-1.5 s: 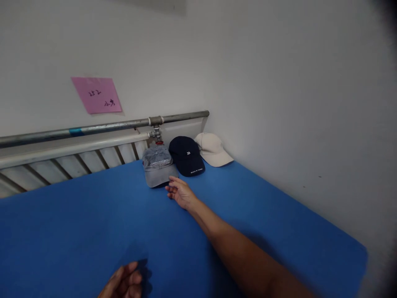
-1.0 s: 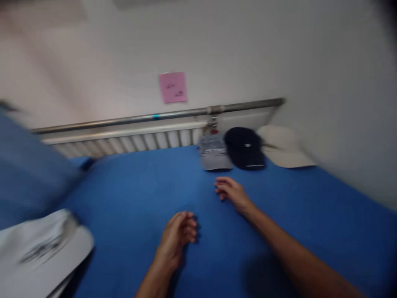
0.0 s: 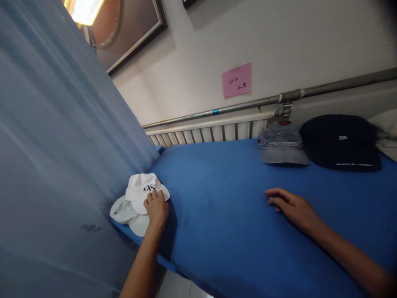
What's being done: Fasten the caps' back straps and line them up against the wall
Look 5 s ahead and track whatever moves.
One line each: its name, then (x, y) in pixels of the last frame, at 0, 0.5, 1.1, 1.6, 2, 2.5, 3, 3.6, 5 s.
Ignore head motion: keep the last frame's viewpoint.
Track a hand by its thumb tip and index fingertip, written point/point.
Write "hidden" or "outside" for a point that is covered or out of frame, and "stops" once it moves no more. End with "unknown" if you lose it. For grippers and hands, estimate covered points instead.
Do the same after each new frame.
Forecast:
white cap with black CK logo: (146, 191) (161, 175) (245, 235) (259, 211) (263, 203) (256, 201) (260, 200) (255, 204) (253, 208)
left hand: (163, 200)/(163, 193) (152, 175)/(152, 170) (224, 178)/(221, 178) (250, 233)/(255, 209) (265, 205)/(261, 208) (258, 202)/(257, 203) (253, 199)/(253, 200) (243, 197)/(243, 198) (248, 195)/(244, 203)
right hand: (270, 197)/(265, 194) (271, 197)/(266, 194) (292, 209)/(274, 194) (300, 206)/(287, 194) (298, 201)/(293, 192) (337, 253)/(306, 247) (323, 226)/(307, 219) (284, 177)/(269, 178) (254, 196)/(253, 199)

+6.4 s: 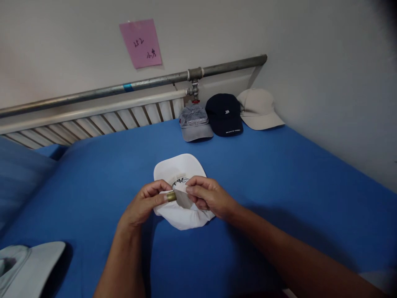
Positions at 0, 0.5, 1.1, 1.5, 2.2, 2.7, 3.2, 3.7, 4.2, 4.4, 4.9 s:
white cap with black CK logo: (182, 192) (184, 192) (186, 193) (188, 194) (188, 193) (188, 195) (189, 195) stops
left hand: (171, 194)/(170, 195) (173, 195)/(172, 196) (175, 195)/(174, 196) (178, 196)/(176, 197) (178, 195)/(174, 197) (179, 199)/(177, 201) (183, 199)/(179, 204) (177, 196)/(182, 204) (187, 217)/(185, 209) (187, 209)/(185, 209) (187, 207)/(182, 209)
right hand: (186, 189)/(188, 192) (187, 197)/(189, 198) (186, 198)/(188, 198) (185, 201)/(187, 200) (192, 204)/(187, 192) (195, 204)/(188, 195) (192, 205)/(188, 200) (186, 209)/(189, 209) (186, 208)/(195, 212) (186, 206)/(193, 211) (185, 202)/(197, 210)

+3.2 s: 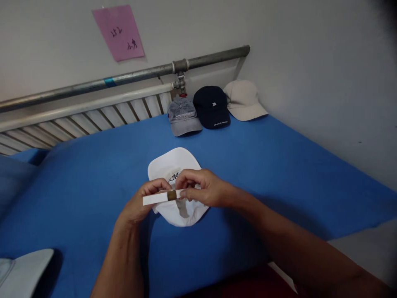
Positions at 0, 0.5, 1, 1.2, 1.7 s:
left hand: (172, 192)/(169, 197) (165, 189)/(172, 196) (177, 208)/(175, 201) (177, 201)/(175, 201) (176, 199)/(172, 201)
right hand: (181, 196)/(177, 192) (175, 200)/(179, 200) (175, 200)/(184, 203) (175, 198)/(183, 202) (174, 194)/(186, 200)

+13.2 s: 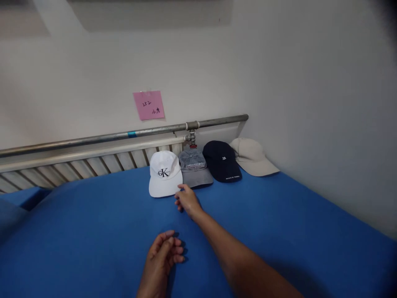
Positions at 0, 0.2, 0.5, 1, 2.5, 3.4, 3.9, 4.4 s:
pale mint cap with small emblem: hidden hidden hidden hidden hidden outside (195, 296) outside
left hand: (178, 236)/(174, 232) (180, 235)/(176, 232) (180, 236)/(178, 233) (183, 236)/(179, 234) outside (194, 282)/(195, 261) outside/(169, 288) (156, 280)/(159, 272)
right hand: (176, 193)/(176, 186) (170, 203)/(165, 199) (170, 204)/(166, 198) (170, 201)/(167, 193) (192, 261)/(183, 254) (216, 252)/(213, 246) (207, 253)/(208, 252) outside

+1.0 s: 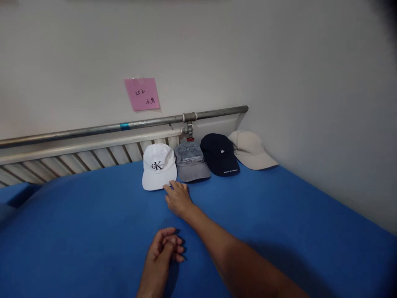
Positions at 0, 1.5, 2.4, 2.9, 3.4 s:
pale mint cap with small emblem: hidden hidden outside (187, 292) outside
left hand: (179, 233)/(176, 230) outside (190, 282)/(191, 260) outside/(163, 289) (149, 282)/(153, 272)
right hand: (166, 195)/(163, 188) (188, 257)/(180, 249) (213, 249)/(210, 243) (204, 249)/(204, 248) outside

